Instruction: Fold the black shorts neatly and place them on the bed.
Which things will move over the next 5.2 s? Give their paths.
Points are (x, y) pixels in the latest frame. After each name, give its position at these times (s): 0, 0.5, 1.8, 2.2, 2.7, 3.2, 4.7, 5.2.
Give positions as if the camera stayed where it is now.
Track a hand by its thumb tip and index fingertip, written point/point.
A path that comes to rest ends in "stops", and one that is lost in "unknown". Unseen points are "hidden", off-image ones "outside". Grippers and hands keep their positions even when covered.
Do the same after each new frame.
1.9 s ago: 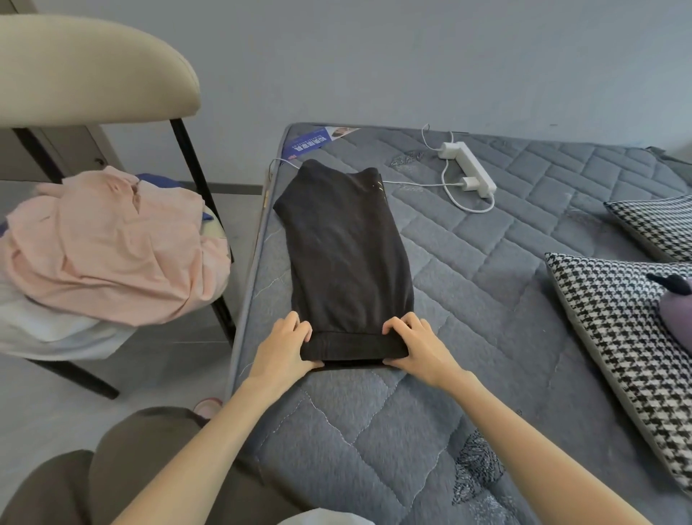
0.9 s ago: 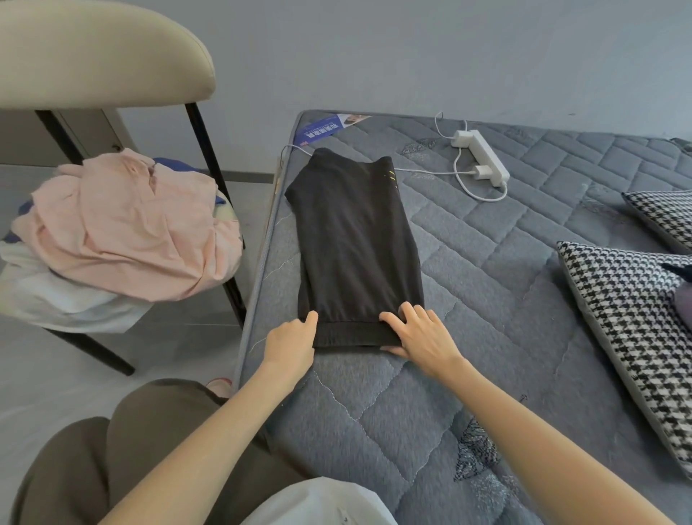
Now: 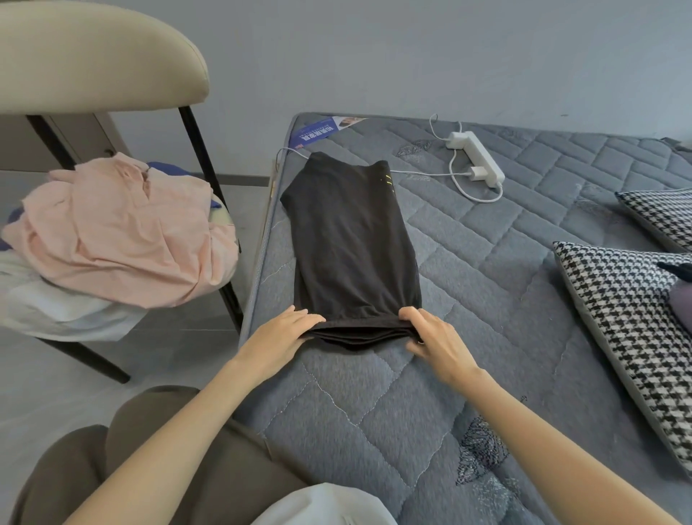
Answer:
black shorts: (353, 249) (347, 313) (341, 280) (341, 278) (339, 283) (340, 279) (342, 329) (339, 326)
left hand: (311, 331)/(325, 318) (303, 350)/(312, 360) (297, 272)/(285, 275) (333, 309)/(333, 289) (315, 374)/(318, 312) (278, 340)/(302, 308) (274, 289)/(272, 301) (325, 300)/(326, 283)
right hand: (414, 338)/(402, 320) (427, 351)/(414, 348) (395, 278)/(402, 271) (356, 313)/(350, 293) (371, 369)/(362, 315) (399, 341)/(373, 307) (408, 294)/(420, 291) (352, 311)/(351, 290)

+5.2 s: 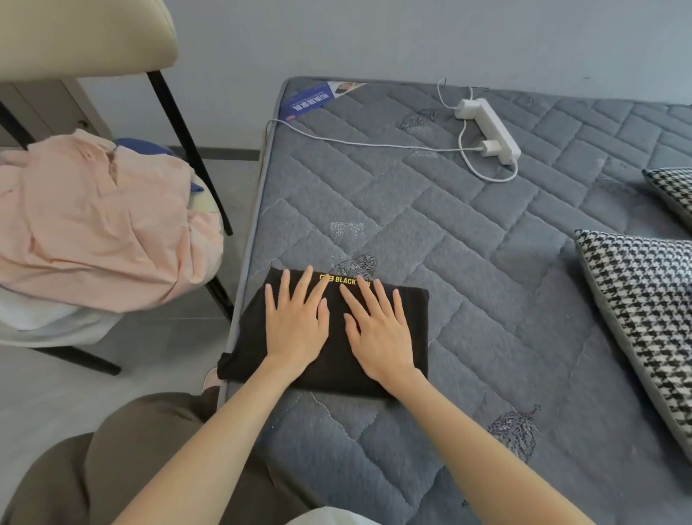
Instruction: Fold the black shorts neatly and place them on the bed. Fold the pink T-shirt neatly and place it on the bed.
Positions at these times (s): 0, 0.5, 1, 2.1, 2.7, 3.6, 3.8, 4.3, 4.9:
black shorts: (335, 330) (336, 335) (335, 321) (353, 240) (355, 242) (343, 240) (349, 249) stops
pink T-shirt: (97, 222) (97, 222) (97, 222) (97, 222) (97, 222) (97, 222) (97, 222) (111, 229) (103, 222)
left hand: (320, 301)/(321, 280) (287, 311)/(272, 285) (291, 292)/(276, 301) (309, 231)/(293, 228) (342, 220)/(332, 197) (275, 217)/(270, 200) (213, 221)/(210, 202) (39, 289)/(31, 253) (57, 284)/(31, 238)
right hand: (350, 314)/(349, 288) (392, 317)/(422, 292) (384, 291)/(425, 263) (377, 232)/(383, 209) (372, 225)/(366, 204) (358, 210)/(355, 204) (307, 204)/(303, 197) (178, 249)/(181, 228) (140, 210)/(145, 223)

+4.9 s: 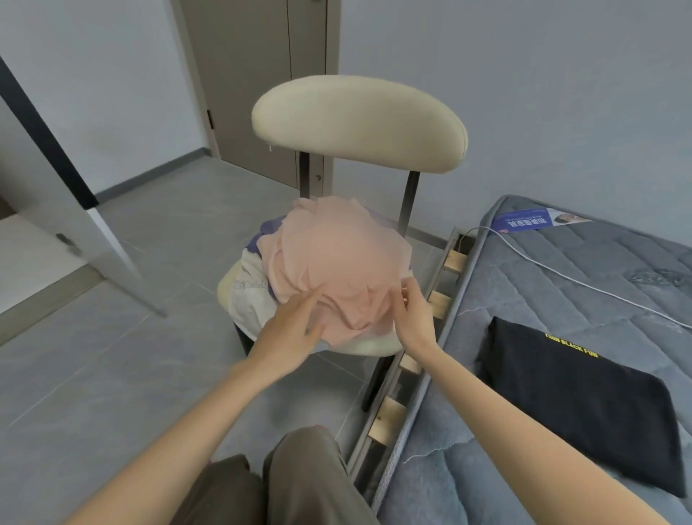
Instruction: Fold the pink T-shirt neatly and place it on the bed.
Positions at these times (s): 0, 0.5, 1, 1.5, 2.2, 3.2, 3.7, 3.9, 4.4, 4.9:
pink T-shirt: (337, 268) (368, 270) (394, 326) (365, 271) (481, 320) (507, 434) (517, 427) (510, 408) (513, 405) (500, 391)
left hand: (324, 319)/(325, 278) (343, 265)/(342, 216) (414, 40)/(471, 61) outside/(269, 10) (586, 232)/(598, 248) (466, 377)/(457, 351) (604, 523)/(557, 459) outside/(591, 490) (555, 385)/(557, 387) (462, 326)/(474, 324)
right hand: (395, 285)/(393, 295) (498, 141)/(495, 155) (521, 170)/(521, 146) (534, 135)/(577, 221) outside (629, 492)/(638, 465) (643, 405)/(655, 407) (637, 359)/(632, 362) outside (526, 487)/(554, 484)

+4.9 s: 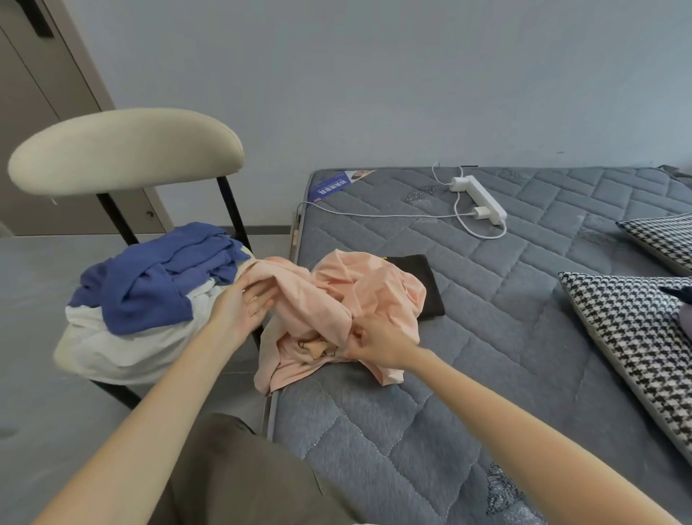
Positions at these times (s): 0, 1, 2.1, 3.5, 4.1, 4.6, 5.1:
pink T-shirt: (341, 312) (362, 323) (343, 228) (359, 67) (406, 179) (393, 297) (392, 308)
left hand: (256, 273)/(267, 269) (284, 344)/(293, 343) outside/(143, 11) outside (311, 188)/(321, 182) (324, 368)/(342, 353) (329, 377)/(337, 366)
right hand: (342, 354)/(360, 343) (430, 369)/(417, 334) outside outside (521, 169)/(517, 151) (487, 370)/(489, 375) (474, 396)/(473, 409)

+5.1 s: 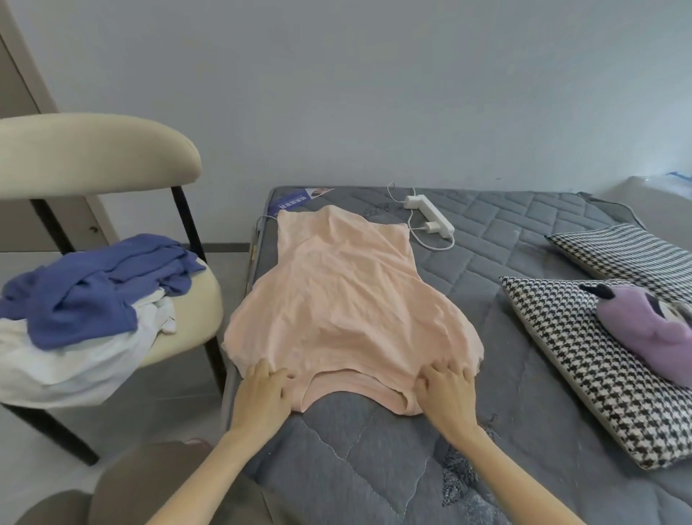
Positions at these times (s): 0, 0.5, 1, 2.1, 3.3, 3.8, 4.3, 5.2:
pink T-shirt: (348, 308) (348, 300) (350, 316) (362, 158) (379, 282) (362, 334) (360, 334) (348, 349)
left hand: (285, 380)/(293, 370) (299, 381)/(303, 376) (299, 413)/(312, 397) (239, 74)/(251, 95) (236, 57)/(229, 81) (282, 216)/(279, 224) (302, 237)/(286, 210) (274, 295)/(279, 286)
right hand: (428, 390)/(427, 403) (405, 382)/(408, 376) (420, 422)/(416, 417) (490, 89)/(478, 105) (554, 127)/(551, 149) (454, 240)/(453, 248) (418, 255)/(429, 239) (332, 305)/(324, 291)

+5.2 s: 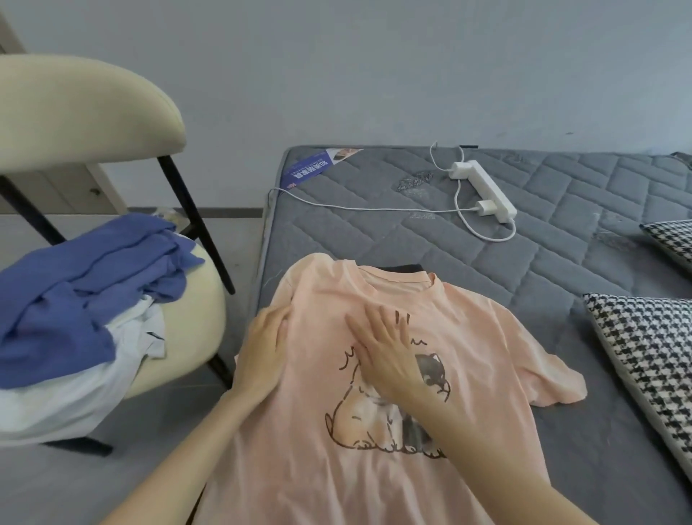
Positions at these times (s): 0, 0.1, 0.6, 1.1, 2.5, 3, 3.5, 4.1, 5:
pink T-shirt: (378, 401) (380, 403) (379, 403) (372, 402) (369, 411) (355, 411) (365, 407) (379, 417) (380, 417)
left hand: (283, 322)/(290, 305) (249, 336)/(248, 319) (254, 365)/(246, 374) (169, 291)/(166, 299) (261, 394)/(257, 358) (235, 373)/(234, 369) (252, 392)/(249, 372) (284, 375)/(289, 359) (444, 418)/(426, 364)
right hand: (359, 340)/(349, 313) (343, 336)/(336, 310) (328, 337)/(326, 308) (327, 336)/(325, 306) (269, 299)/(284, 289) (272, 267)/(276, 275) (275, 288)/(299, 295) (335, 290)/(340, 282) (550, 387)/(557, 399)

